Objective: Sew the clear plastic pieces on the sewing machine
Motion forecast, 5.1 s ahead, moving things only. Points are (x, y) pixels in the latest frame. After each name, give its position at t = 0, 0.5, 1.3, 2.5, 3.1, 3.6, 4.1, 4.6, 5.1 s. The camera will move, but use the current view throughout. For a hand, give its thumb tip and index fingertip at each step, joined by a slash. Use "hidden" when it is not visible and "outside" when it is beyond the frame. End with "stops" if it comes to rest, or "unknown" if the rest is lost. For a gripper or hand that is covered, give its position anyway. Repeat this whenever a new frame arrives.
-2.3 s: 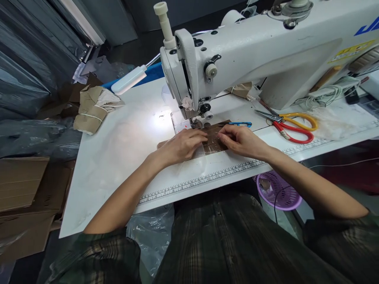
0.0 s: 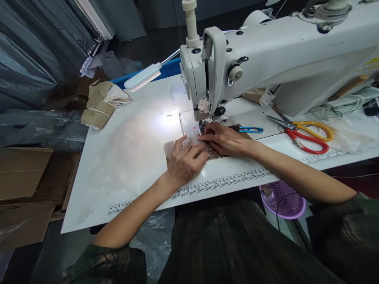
translucent plastic piece: (195, 142) (200, 145) (201, 146) (194, 142) (202, 147) stops
left hand: (206, 156)/(207, 158) (197, 155)/(197, 149) (201, 154)/(201, 155) (186, 118)/(183, 109) (202, 156)/(201, 153) (198, 151)/(199, 152) (199, 156)/(200, 155) (197, 153)/(198, 155) (195, 152)/(195, 156)
right hand: (208, 143)/(197, 142) (212, 140)/(200, 138) (215, 151)/(203, 153) (210, 155)/(197, 149) (214, 153)/(199, 132) (215, 156)/(202, 156) (208, 143)/(197, 140) (213, 144)/(200, 144) (210, 147)/(199, 146)

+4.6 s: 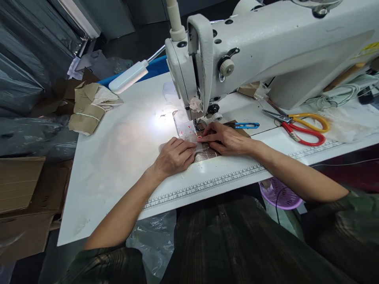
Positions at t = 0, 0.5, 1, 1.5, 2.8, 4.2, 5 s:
left hand: (193, 153)/(195, 155) (191, 153)/(192, 157) (195, 153)/(196, 154) (193, 153)/(195, 155) (193, 154)/(194, 155) (192, 153)/(192, 142) (195, 148)/(194, 137)
right hand: (210, 142)/(196, 143) (207, 146)/(195, 145) (208, 145)/(196, 144) (208, 144)/(196, 144) (210, 146)/(197, 146) (209, 151)/(197, 153) (208, 150)/(197, 152)

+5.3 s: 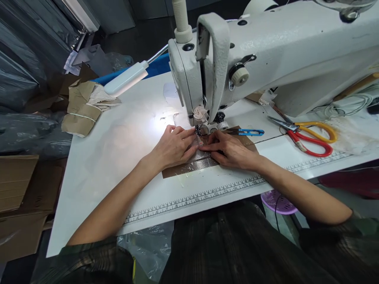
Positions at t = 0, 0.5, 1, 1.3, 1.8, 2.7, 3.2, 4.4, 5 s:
right hand: (211, 152)/(198, 152) (211, 150)/(198, 149) (210, 151)/(199, 150) (210, 151)/(198, 150) (210, 151)/(198, 149) (210, 151)/(197, 149) (210, 151)/(198, 150) (212, 148)/(200, 147) (211, 146)/(200, 142)

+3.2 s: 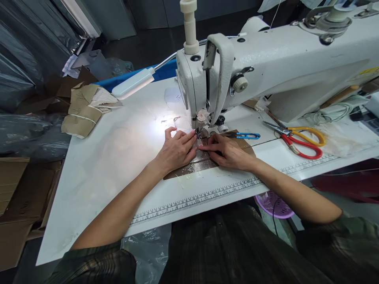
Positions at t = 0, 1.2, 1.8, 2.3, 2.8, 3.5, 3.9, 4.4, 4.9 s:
translucent plastic piece: (198, 144) (199, 143) (196, 139) (196, 138) (194, 137) (195, 134) (193, 134) (197, 142) (198, 142)
left hand: (195, 149)/(199, 141) (196, 149)/(199, 145) (196, 150)/(198, 147) (196, 150)/(198, 147) (197, 147)/(198, 142) (194, 146)/(195, 143) (193, 139)/(193, 141) (196, 148)/(197, 146) (196, 145)/(196, 146)
right hand: (210, 153)/(198, 152) (212, 151)/(200, 150) (211, 148)/(200, 145) (210, 149)/(200, 146) (209, 149)/(199, 143) (214, 143)/(204, 137) (212, 145)/(206, 143) (209, 151)/(197, 147) (210, 152)/(198, 149)

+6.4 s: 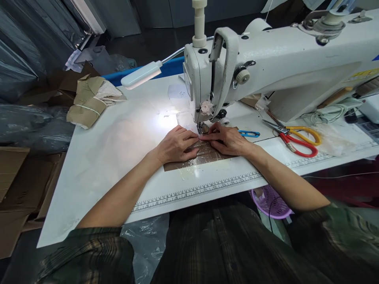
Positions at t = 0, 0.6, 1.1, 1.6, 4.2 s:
translucent plastic piece: (195, 133) (195, 131) (192, 125) (190, 122) (165, 149)
left hand: (198, 149)/(199, 144) (199, 149)/(199, 141) (200, 149)/(199, 135) (200, 149)/(197, 132) (156, 148)/(157, 147)
right hand: (211, 142)/(201, 139) (207, 142)/(200, 136) (212, 129)/(209, 133) (225, 131)/(223, 124) (218, 155)/(208, 151)

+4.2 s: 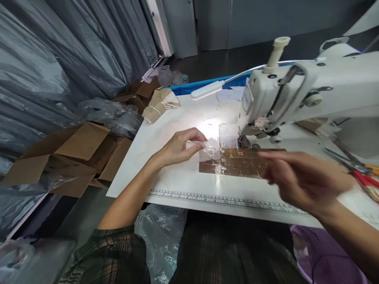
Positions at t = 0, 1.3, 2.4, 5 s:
translucent plastic piece: (210, 149) (235, 157) stops
left hand: (203, 146)/(203, 146) (221, 134)/(227, 125) unknown
right hand: (266, 166)/(254, 160) (233, 159)/(231, 156) (236, 157)/(234, 162) (238, 158)/(234, 160)

